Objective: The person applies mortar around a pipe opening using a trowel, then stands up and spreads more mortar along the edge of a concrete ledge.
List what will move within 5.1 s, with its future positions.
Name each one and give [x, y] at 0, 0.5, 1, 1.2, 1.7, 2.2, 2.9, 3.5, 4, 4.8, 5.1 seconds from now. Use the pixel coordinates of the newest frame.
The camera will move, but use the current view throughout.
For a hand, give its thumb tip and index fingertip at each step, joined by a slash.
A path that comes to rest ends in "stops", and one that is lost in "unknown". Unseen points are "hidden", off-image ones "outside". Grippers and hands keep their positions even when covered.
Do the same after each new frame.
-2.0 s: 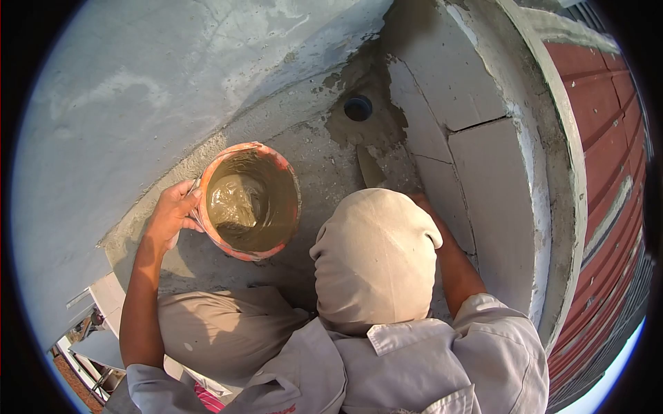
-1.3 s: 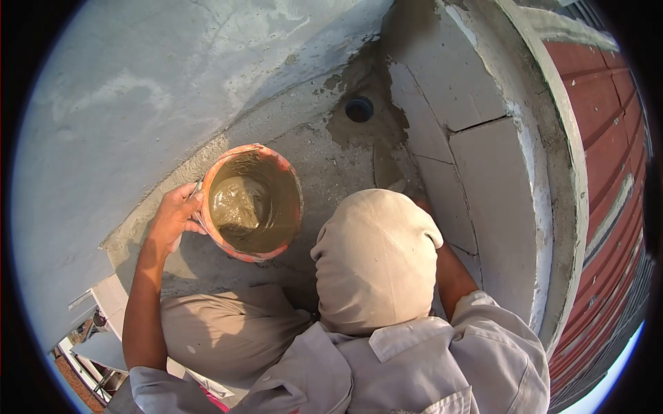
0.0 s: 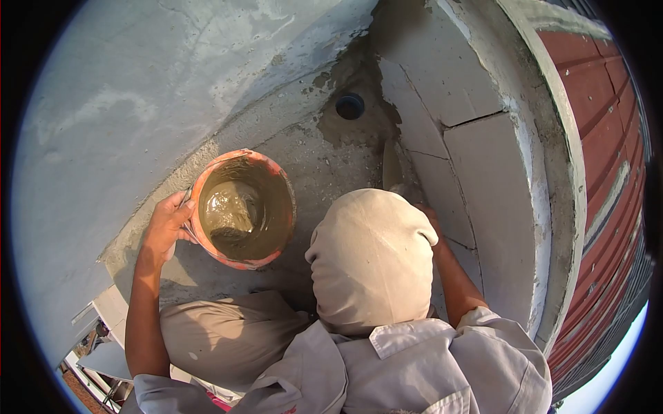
orange mortar bucket: [242, 209] [241, 211] [240, 210] [237, 211] [238, 211] [235, 212] [231, 215] [229, 215] [223, 217] [232, 209] [225, 215]
pointed metal trowel: [393, 173] [392, 165] [379, 163] [354, 170] [380, 156] [342, 159] [313, 161] [272, 204] [329, 159] [297, 164] [296, 219]
left hand: [193, 200]/[199, 204] [189, 202]/[194, 212] [187, 199]/[191, 213] [182, 204]/[187, 217] [185, 203]/[189, 216] [183, 203]/[189, 215] [184, 204]/[192, 210] [179, 202]/[184, 209] [167, 207]/[171, 217] [180, 184]/[184, 193] [171, 200]/[176, 210]
right hand: [406, 212]/[406, 214] [401, 199]/[403, 199] [391, 193]/[395, 196] [392, 209]/[395, 210] [383, 188]/[387, 187] [367, 189]/[372, 184] [356, 195]/[356, 179] [316, 208]/[324, 200] [376, 185]/[374, 174] [353, 151]/[341, 140] [350, 214]/[338, 201]

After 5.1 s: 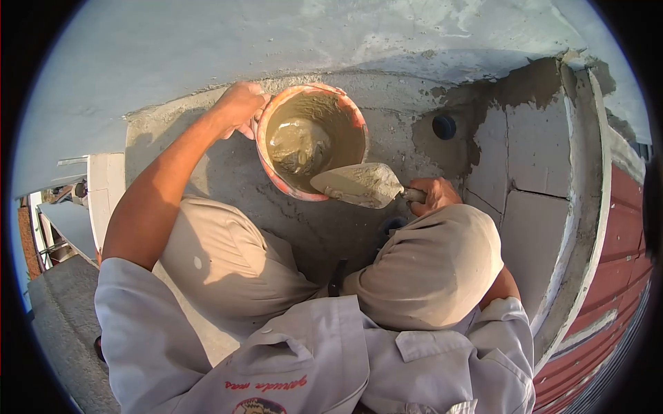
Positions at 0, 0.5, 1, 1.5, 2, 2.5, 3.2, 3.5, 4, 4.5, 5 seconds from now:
orange mortar bucket: [311, 142] [304, 144] [301, 144] [303, 143] [303, 142] [310, 142] [318, 146] [316, 146] [315, 153] [312, 129] hidden
pointed metal trowel: [368, 186] [437, 160] [420, 171] [429, 163] [425, 170] [444, 168] [578, 171] [629, 258] [611, 245] [607, 243] [610, 295]
left hand: [269, 96]/[265, 108] [264, 104]/[255, 111] [261, 110]/[252, 112] [263, 112]/[255, 116] [264, 108]/[256, 113] [265, 108]/[258, 109] [268, 119]/[270, 116] [264, 124]/[268, 121] [255, 145]/[260, 138] [197, 135]/[193, 127] unknown
right hand: [419, 208]/[412, 193] [450, 198]/[458, 190] [434, 210]/[442, 195] [431, 204]/[441, 192] [430, 211]/[440, 201] [442, 212]/[452, 202] [577, 240]/[587, 248] [606, 282]/[604, 295] [599, 277]/[600, 287] [599, 279]/[602, 286] [585, 357]/[585, 358]

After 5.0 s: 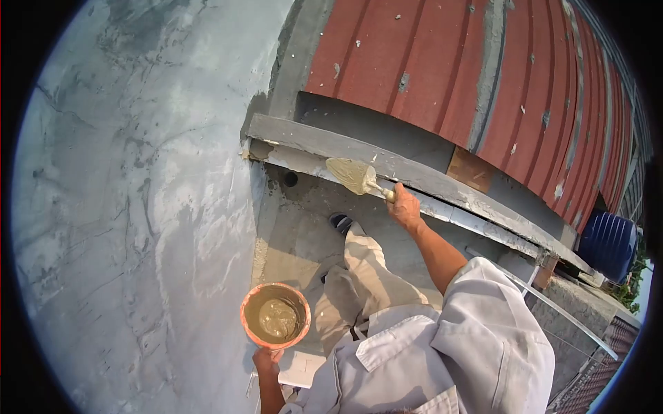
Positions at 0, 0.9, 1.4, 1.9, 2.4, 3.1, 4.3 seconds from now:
orange mortar bucket: [276, 316] [344, 284] [460, 281] [511, 289] [502, 310] [529, 298] [456, 295]
pointed metal trowel: [358, 178] [474, 327] [514, 300] [533, 289] [517, 288] [507, 303] [492, 228]
left hand: [268, 343]/[270, 342] [315, 309]/[312, 298] [449, 291]/[441, 290] [509, 290]/[499, 295] [516, 287]/[502, 292] [528, 297]/[520, 300] [443, 315]/[442, 314]
right hand: [386, 201]/[396, 193] [456, 346]/[457, 348] [505, 327]/[510, 321] [531, 312]/[537, 303] [519, 301]/[521, 293] [520, 305]/[514, 298] [506, 235]/[506, 231]

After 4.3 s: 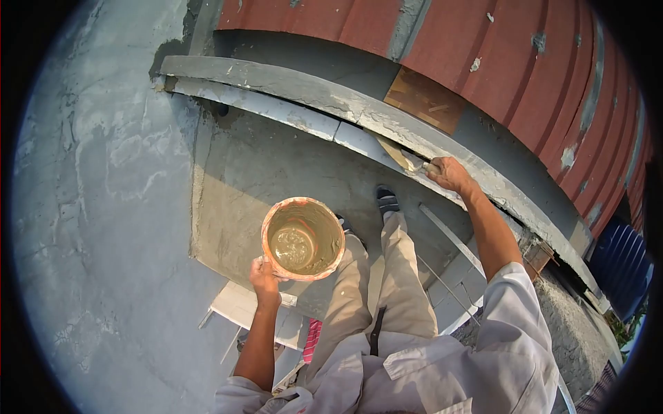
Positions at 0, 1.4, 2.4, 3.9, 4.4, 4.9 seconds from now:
orange mortar bucket: [302, 239] [306, 247] [303, 240] [312, 238] [313, 230] [312, 214]
pointed metal trowel: [402, 157] [398, 153] [399, 164] [407, 155] [356, 194] [321, 206]
left hand: [265, 257]/[271, 257] [273, 269]/[276, 269] [282, 274]/[281, 271] [289, 267]/[287, 266] [283, 240]/[280, 245] [294, 200]/[285, 204]
right hand: [428, 174]/[435, 170] [412, 189]/[417, 173] [416, 197]/[417, 180] [417, 184]/[421, 170] [399, 215]/[396, 200] [359, 215]/[357, 208]

